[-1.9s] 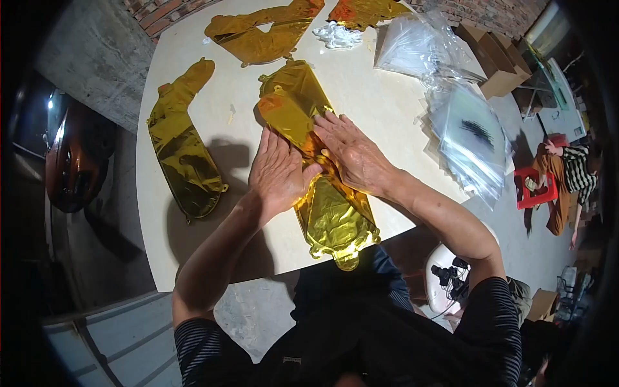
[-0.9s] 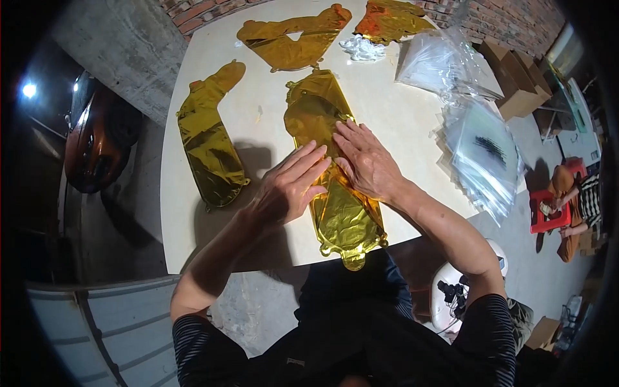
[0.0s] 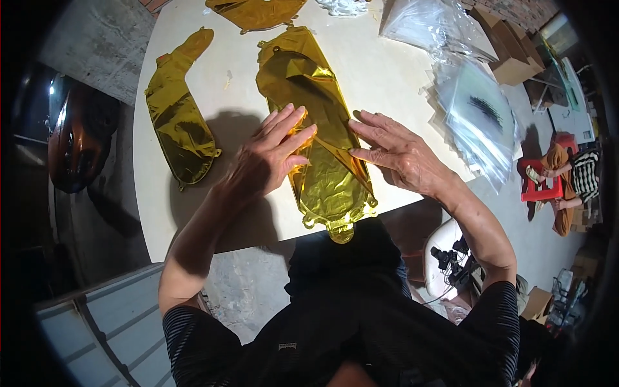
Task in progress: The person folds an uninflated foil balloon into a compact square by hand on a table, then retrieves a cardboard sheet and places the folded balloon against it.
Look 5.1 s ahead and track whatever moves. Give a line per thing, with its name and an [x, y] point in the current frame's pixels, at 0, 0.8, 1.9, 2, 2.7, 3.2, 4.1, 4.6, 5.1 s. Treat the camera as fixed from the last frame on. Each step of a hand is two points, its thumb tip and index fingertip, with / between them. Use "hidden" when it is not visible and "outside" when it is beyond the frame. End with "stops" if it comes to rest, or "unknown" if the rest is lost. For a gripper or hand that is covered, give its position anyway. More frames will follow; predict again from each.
right hand: [382, 157]/[352, 149] [404, 187]/[371, 187] [342, 172]/[331, 122] [341, 166]/[331, 117] [324, 116]/[319, 72] [320, 128]/[313, 79] [306, 79]/[307, 46] [347, 155]/[330, 102] [374, 205]/[348, 144]

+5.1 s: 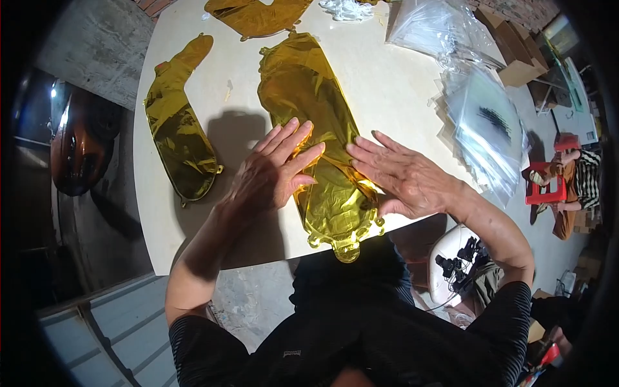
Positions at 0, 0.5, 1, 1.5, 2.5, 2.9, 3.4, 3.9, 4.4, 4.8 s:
left hand: [309, 181]/[321, 146] [307, 178]/[319, 144] [311, 183]/[323, 146] [310, 186]/[321, 147] [272, 90]/[252, 78] [271, 85]/[257, 85] [263, 74]/[269, 74] [273, 84]/[273, 80] [267, 87]/[271, 87] [291, 82]/[292, 85]
right hand: [380, 222]/[354, 159] [404, 268]/[378, 218] [353, 157]/[342, 113] [327, 146]/[324, 100] unknown

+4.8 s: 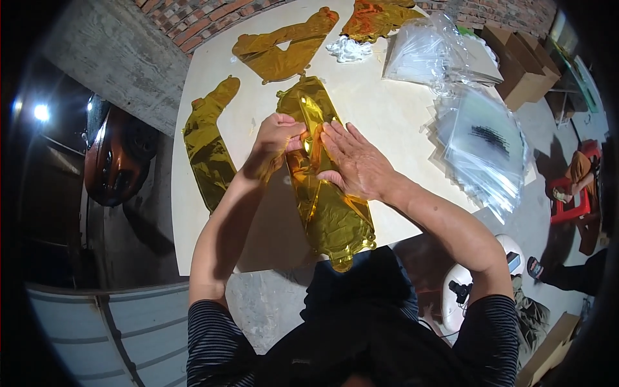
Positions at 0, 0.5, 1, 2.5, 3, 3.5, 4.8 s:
gold foil balloon with red valve: [323, 172] [322, 172] [323, 172] [328, 171] [324, 149] [310, 117] [308, 122]
left hand: [302, 121]/[304, 123] [305, 115]/[306, 119] [296, 125]/[289, 103] [308, 181]/[315, 162] [297, 175]/[314, 161] [306, 169]/[292, 141] [300, 157]/[289, 137]

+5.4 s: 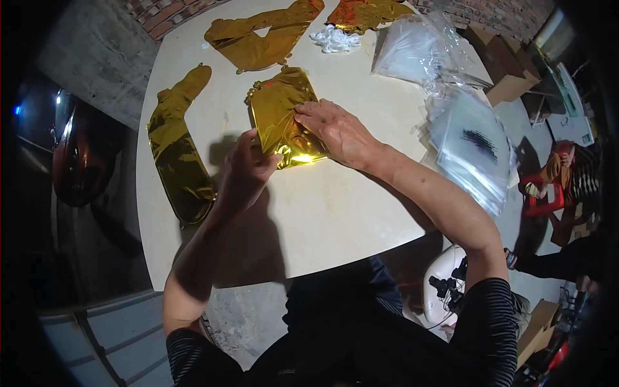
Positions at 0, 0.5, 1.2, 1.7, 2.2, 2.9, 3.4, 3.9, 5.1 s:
gold foil balloon with red valve: [288, 118] [287, 118] [282, 119] [283, 116] [272, 120] [288, 120] [296, 119] [294, 118] [326, 180]
left hand: [277, 156]/[262, 131] [269, 168]/[247, 130] [273, 164]/[252, 134] [259, 164]/[246, 135] [242, 166]/[231, 139] [275, 155]/[281, 137] [278, 153]/[285, 135] [275, 152]/[286, 135] [315, 236]/[320, 208]
right hand: [313, 132]/[297, 113] [311, 132]/[298, 114] [306, 133]/[292, 120] [302, 133]/[290, 119] [295, 135]/[284, 120] [312, 132]/[299, 116] [347, 103]/[344, 109] [334, 138]/[344, 156] [369, 214]/[379, 225]

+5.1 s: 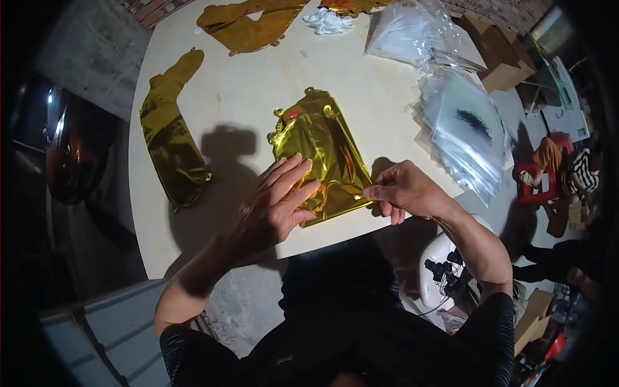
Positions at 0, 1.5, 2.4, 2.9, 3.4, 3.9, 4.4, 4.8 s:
gold foil balloon with red valve: [321, 159] [320, 156] [326, 156] [325, 156] [323, 137] [327, 113] [328, 214] [328, 213]
left hand: [310, 216]/[316, 187] [305, 217]/[308, 198] [314, 203]/[323, 176] [315, 205]/[324, 176] [295, 150]/[289, 145] [283, 133]/[279, 130] [300, 226]/[309, 221] [295, 226]/[306, 221]
right hand: [365, 193]/[375, 205] [356, 181]/[346, 161] [354, 143]/[360, 136] [332, 141]/[352, 144] [342, 132]/[358, 142] [371, 126]/[364, 110] [374, 219]/[359, 214] [372, 221]/[365, 214]

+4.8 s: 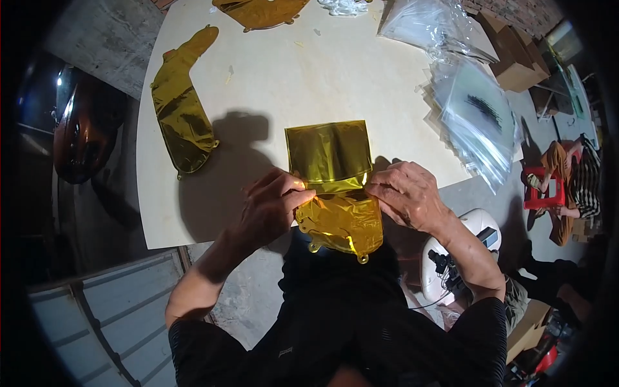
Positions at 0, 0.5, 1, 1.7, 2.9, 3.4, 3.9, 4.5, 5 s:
gold foil balloon with red valve: [334, 187] [332, 160] [329, 160] [332, 159] [333, 159] [332, 158] [335, 159] [331, 160] [330, 160]
left hand: [299, 199]/[311, 194] [304, 197]/[289, 198] [308, 181]/[286, 194] [322, 182]/[339, 156] [322, 176]/[341, 155] [315, 173]/[332, 158] [316, 183]/[322, 139] [334, 247]/[332, 187] [335, 236]/[339, 176]
right hand: [378, 199]/[371, 190] [373, 187]/[378, 185] [365, 174]/[379, 177] [368, 172]/[379, 176] [371, 176]/[383, 179] [331, 220]/[344, 147] [333, 214]/[348, 146] [334, 211]/[346, 146] [336, 209]/[345, 148]

